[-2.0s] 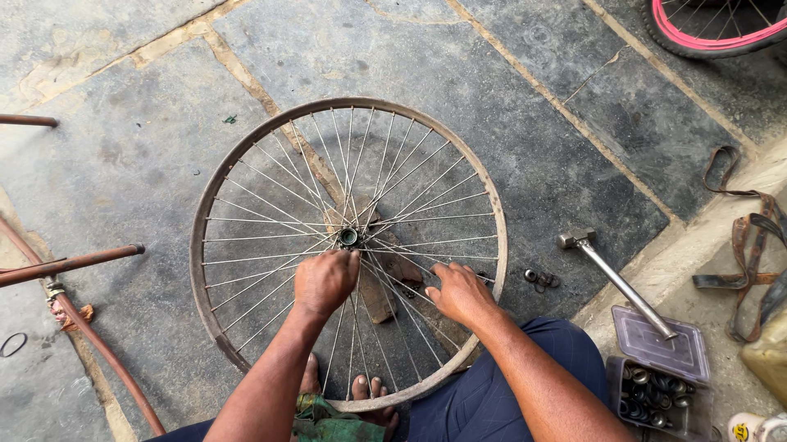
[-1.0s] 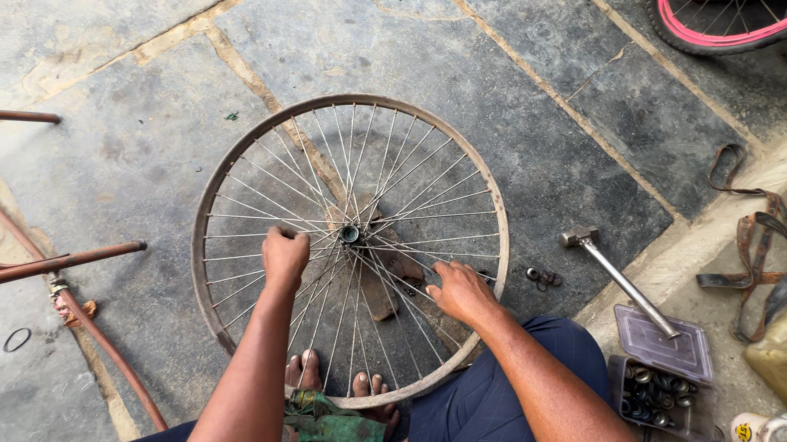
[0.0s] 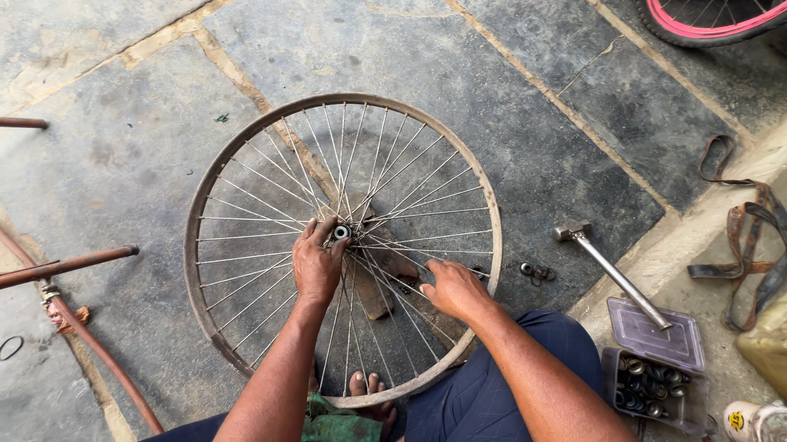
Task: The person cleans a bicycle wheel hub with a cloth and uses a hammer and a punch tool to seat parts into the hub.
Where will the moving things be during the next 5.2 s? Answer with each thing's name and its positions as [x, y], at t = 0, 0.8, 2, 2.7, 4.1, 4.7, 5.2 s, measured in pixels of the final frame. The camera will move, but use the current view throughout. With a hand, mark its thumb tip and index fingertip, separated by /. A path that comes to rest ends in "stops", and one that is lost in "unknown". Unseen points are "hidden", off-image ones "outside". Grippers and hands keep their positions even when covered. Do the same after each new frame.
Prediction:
steel-handled hammer: [606, 268] [610, 274] [363, 245] [361, 254] [366, 233] [372, 242] [375, 248]
right hand: [424, 288]/[430, 264] [589, 261]/[598, 255] [374, 249]/[386, 237] [372, 250]/[380, 228] [370, 236]/[382, 221] [370, 240]/[382, 228] [375, 242]/[384, 226]

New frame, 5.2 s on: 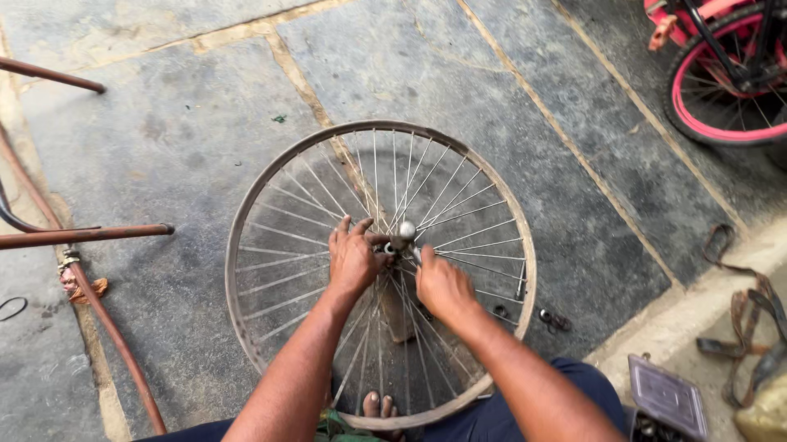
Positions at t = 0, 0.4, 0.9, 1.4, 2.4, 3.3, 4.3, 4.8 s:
spoked bicycle wheel: [382, 269] [380, 270] [379, 276] [380, 266] [392, 261] [397, 272] [250, 197] [372, 248]
steel-handled hammer: [428, 268] [427, 270] [427, 268] [429, 258] [613, 312] [619, 315] stops
left hand: [388, 264]/[389, 241] [384, 263]/[389, 241] [394, 268]/[385, 248] [394, 267]/[388, 244] [390, 278]/[384, 241] [376, 291]/[373, 243] [306, 236]/[304, 216] [396, 270]/[402, 252]
right hand: [418, 263]/[428, 248] [418, 262]/[427, 252] [423, 267]/[431, 254] [417, 263]/[427, 251] [591, 296]/[600, 298] [525, 276]/[529, 284] [446, 253]/[437, 263] [552, 260]/[551, 252]

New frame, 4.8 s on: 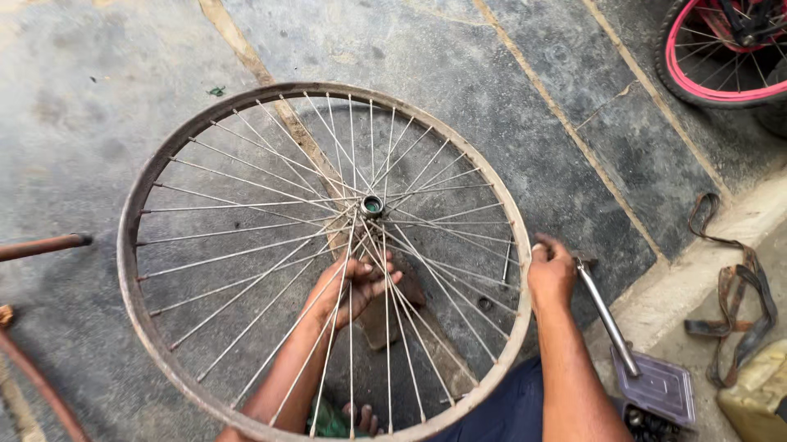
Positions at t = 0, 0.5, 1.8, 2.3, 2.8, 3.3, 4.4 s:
spoked bicycle wheel: [338, 246] [344, 247] [356, 258] [369, 267] stops
steel-handled hammer: [601, 309] [601, 309] [601, 309] [601, 309] [601, 309] [604, 302] [417, 280]
small metal socket punch: hidden hidden hidden [411, 272] [351, 256] [365, 247] [376, 245]
left hand: [366, 273]/[374, 249] [360, 274]/[372, 254] [189, 297]/[176, 291] [383, 295]/[376, 259] [362, 265]/[346, 248] [373, 258]/[360, 238] [374, 258]/[368, 235]
right hand: [541, 252]/[539, 242] [535, 253]/[540, 241] [536, 270]/[542, 264] [412, 271]/[414, 254] [510, 242]/[522, 232] [582, 296]/[598, 294] [408, 278]/[423, 259]

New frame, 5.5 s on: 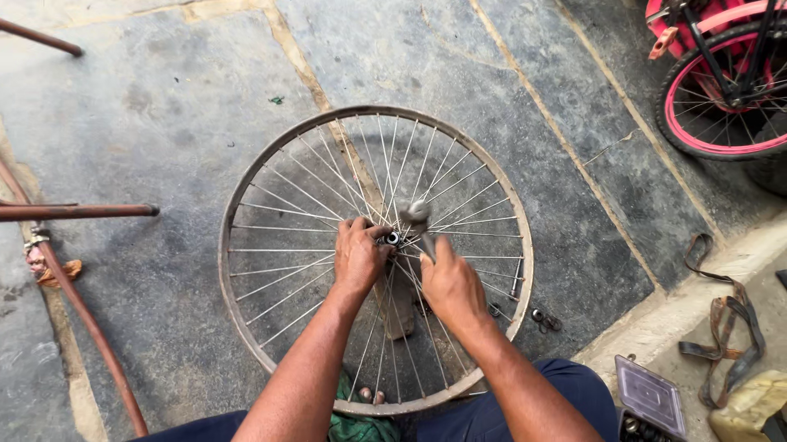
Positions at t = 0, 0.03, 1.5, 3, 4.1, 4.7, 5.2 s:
steel-handled hammer: [434, 255] [438, 253] [430, 276] [436, 257] [433, 259] [438, 262] [532, 277]
right hand: [428, 260]/[439, 256] [428, 260]/[440, 253] [419, 274]/[434, 259] [427, 263]/[441, 256] [423, 260]/[437, 248] [430, 269]/[444, 255] [511, 278]/[525, 263]

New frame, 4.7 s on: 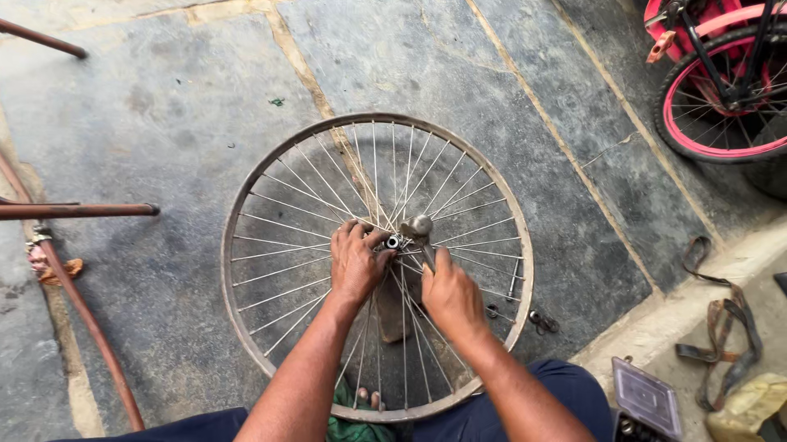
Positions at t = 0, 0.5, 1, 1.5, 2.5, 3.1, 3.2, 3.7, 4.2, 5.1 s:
steel-handled hammer: [434, 265] [525, 279] [627, 337] [632, 322] stops
small metal socket punch: [392, 242] [388, 244] [376, 239] hidden hidden hidden hidden hidden hidden hidden
dark bearing cup ring: hidden hidden hidden hidden hidden [386, 242] [375, 250] [473, 321] outside outside
left hand: [394, 256]/[388, 238] [385, 255]/[383, 243] [386, 247]/[378, 235] [392, 256]/[391, 246] [398, 248]/[393, 236] [396, 251]/[385, 234] [395, 254]/[376, 251] [479, 288]/[479, 308] [477, 317]/[467, 321] [493, 330]/[481, 322]
right hand: [427, 272]/[440, 259] [506, 281]/[519, 266] [614, 327]/[609, 314] [507, 300]/[513, 280] [473, 337]/[478, 313] [461, 331]/[466, 311] [460, 318]/[466, 308] [483, 337]/[495, 322] outside outside

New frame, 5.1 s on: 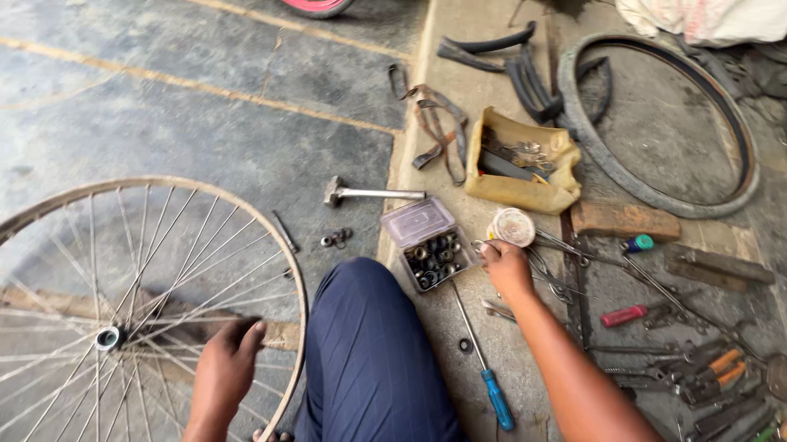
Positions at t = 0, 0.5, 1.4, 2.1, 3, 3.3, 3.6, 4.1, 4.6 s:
steel-handled hammer: [373, 193] [373, 193] [383, 191] [143, 347] [169, 350] [168, 353] [164, 349] [152, 332] [146, 344]
shiny metal bearing cup: [481, 248] [279, 326] [111, 363] [104, 368] [90, 371] [92, 370] [95, 370] [104, 365] [105, 368]
left hand: [260, 323]/[258, 320] [286, 318]/[290, 316] [126, 355]/[125, 345] [120, 357]/[122, 346] [109, 357]/[111, 347] [111, 357]/[111, 347] [117, 357]/[114, 346] [131, 357]/[118, 345] [131, 357]/[116, 348]
right hand: [481, 246]/[478, 246] [300, 321]/[285, 295] [368, 191]/[373, 191] [148, 348]/[158, 327] [178, 353]/[182, 328] [177, 355]/[179, 333] [172, 347]/[178, 328] [167, 333]/[177, 318] [159, 341]/[163, 323]

